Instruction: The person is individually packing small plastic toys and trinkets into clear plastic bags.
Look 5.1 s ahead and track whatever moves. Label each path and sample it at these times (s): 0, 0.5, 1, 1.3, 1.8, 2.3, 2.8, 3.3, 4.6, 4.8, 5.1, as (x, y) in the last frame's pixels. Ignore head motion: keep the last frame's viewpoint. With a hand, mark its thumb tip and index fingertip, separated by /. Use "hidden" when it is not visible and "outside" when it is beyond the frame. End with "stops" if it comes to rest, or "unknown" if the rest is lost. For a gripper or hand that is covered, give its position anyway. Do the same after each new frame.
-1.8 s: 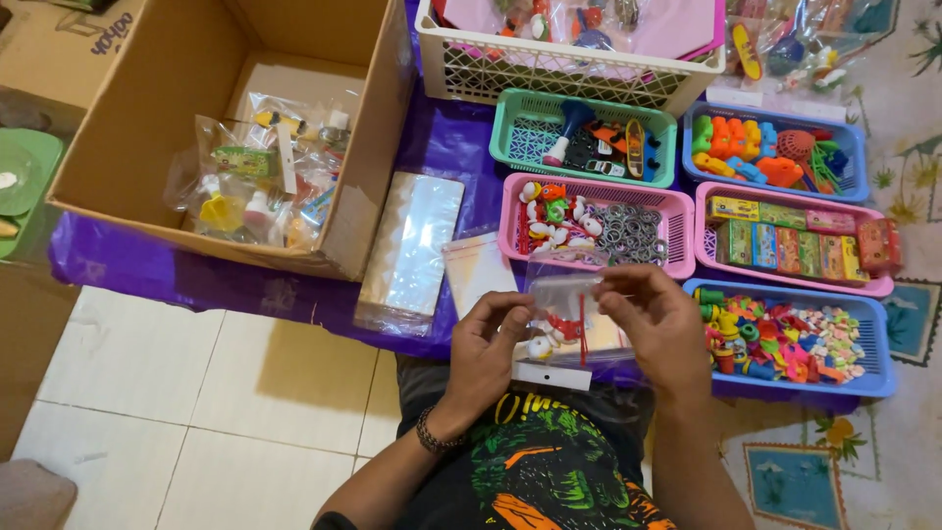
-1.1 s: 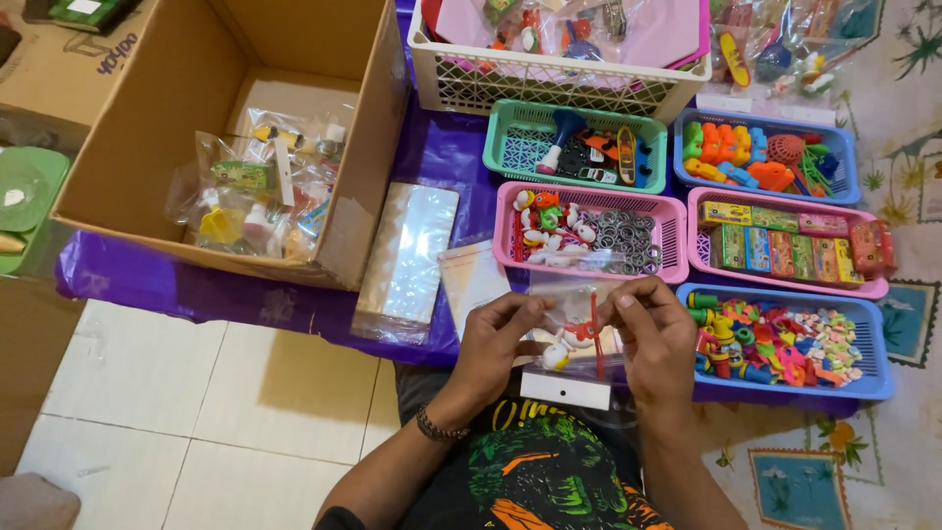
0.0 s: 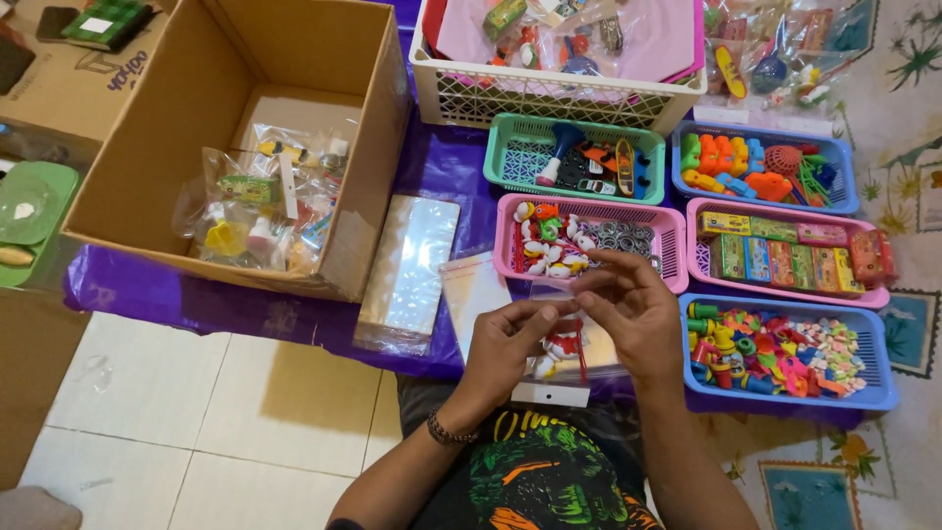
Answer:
clear plastic bag with red and white toys: (555, 350) (552, 363) (548, 342) (539, 337) (542, 338) (539, 345) (541, 349) (536, 348) (510, 346) (512, 347) (522, 355)
left hand: (554, 311)/(564, 306) (559, 318)/(561, 319) (556, 323)/(559, 302) (554, 328)/(557, 301) (541, 341)/(551, 315) (540, 348)/(545, 325) (539, 351)/(545, 328) (537, 342)/(545, 316) (509, 310)/(519, 295) (513, 313)/(520, 298) (527, 321)/(533, 309)
right hand: (576, 299)/(593, 251) (560, 296)/(572, 272) (559, 298)/(559, 293) (557, 304)/(552, 298) (560, 307)/(560, 305) (547, 325)/(549, 324) (546, 325)/(544, 318) (550, 327)/(548, 312) (618, 411)/(597, 391) (613, 415)/(613, 400) (599, 391)/(590, 377)

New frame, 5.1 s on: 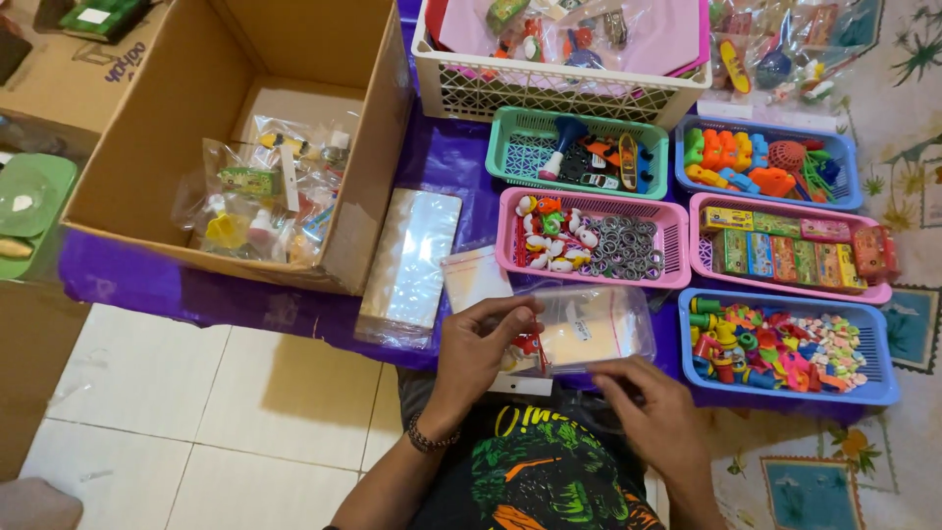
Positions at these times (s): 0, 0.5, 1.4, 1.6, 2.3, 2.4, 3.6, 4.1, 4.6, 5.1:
clear plastic bag with red and white toys: (523, 350) (547, 361) (549, 351) (549, 350) (552, 337) (555, 333) (568, 356) (561, 346) (567, 334) (553, 336)
left hand: (528, 316)/(534, 304) (520, 306)/(544, 293) (523, 302)/(526, 297) (529, 310)/(529, 304) (523, 308)/(524, 297) (526, 308)/(526, 291) (531, 294)/(550, 293) (564, 315)/(551, 283) (583, 328)/(556, 292) (566, 332)/(553, 294)
right hand: (599, 386)/(590, 372) (583, 307)/(584, 302) (591, 306)/(592, 299) (593, 313)/(594, 301) (600, 309)/(603, 295) (603, 308)/(607, 294) (630, 293)/(621, 312) (643, 304)/(612, 321) (600, 339)/(604, 292) (572, 323)/(586, 295)

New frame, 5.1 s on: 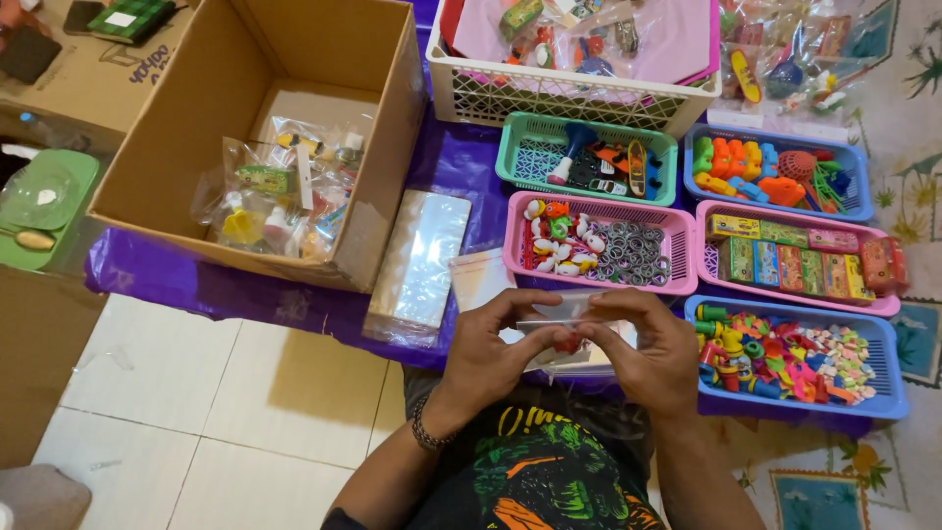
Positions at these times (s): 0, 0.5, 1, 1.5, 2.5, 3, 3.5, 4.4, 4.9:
clear plastic bag with red and white toys: (559, 339) (546, 342) (550, 344) (551, 344) (548, 348) (561, 347) (555, 359) stops
left hand: (572, 335)/(560, 297) (558, 342)/(554, 314) (569, 342)/(558, 322) (568, 342)/(560, 332) (556, 340)/(552, 336) (559, 342)/(553, 332) (562, 346)/(555, 343) (563, 347)/(558, 342) (571, 350)/(563, 340)
right hand: (579, 327)/(593, 299) (578, 328)/(580, 301) (579, 323)/(585, 304) (572, 333)/(575, 326) (573, 329)/(577, 313) (586, 330)/(594, 326) (580, 339)/(590, 337) (642, 442)/(635, 390) outside

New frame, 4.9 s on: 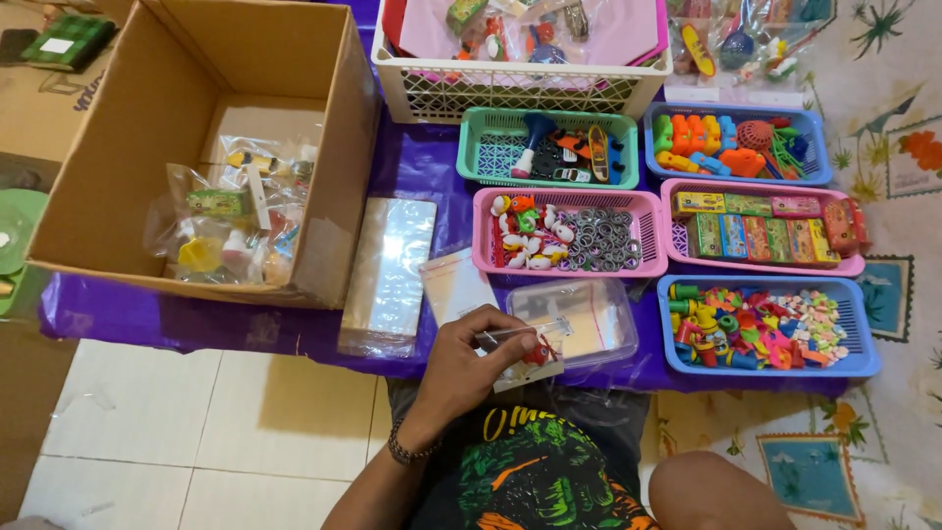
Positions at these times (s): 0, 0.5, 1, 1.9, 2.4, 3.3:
clear plastic bag with red and white toys: (528, 352) (519, 349) (515, 351) (506, 349) (441, 324) (194, 232)
left hand: (536, 341)/(529, 331) (532, 339)/(524, 327) (528, 343)/(523, 333) (506, 327)/(513, 307) (408, 300)/(415, 279) (214, 291)/(116, 281)
right hand: outside (531, 411)/(521, 400) (544, 332)/(545, 315) (547, 299)/(540, 308) (454, 335)/(450, 304) (215, 232)/(202, 194)

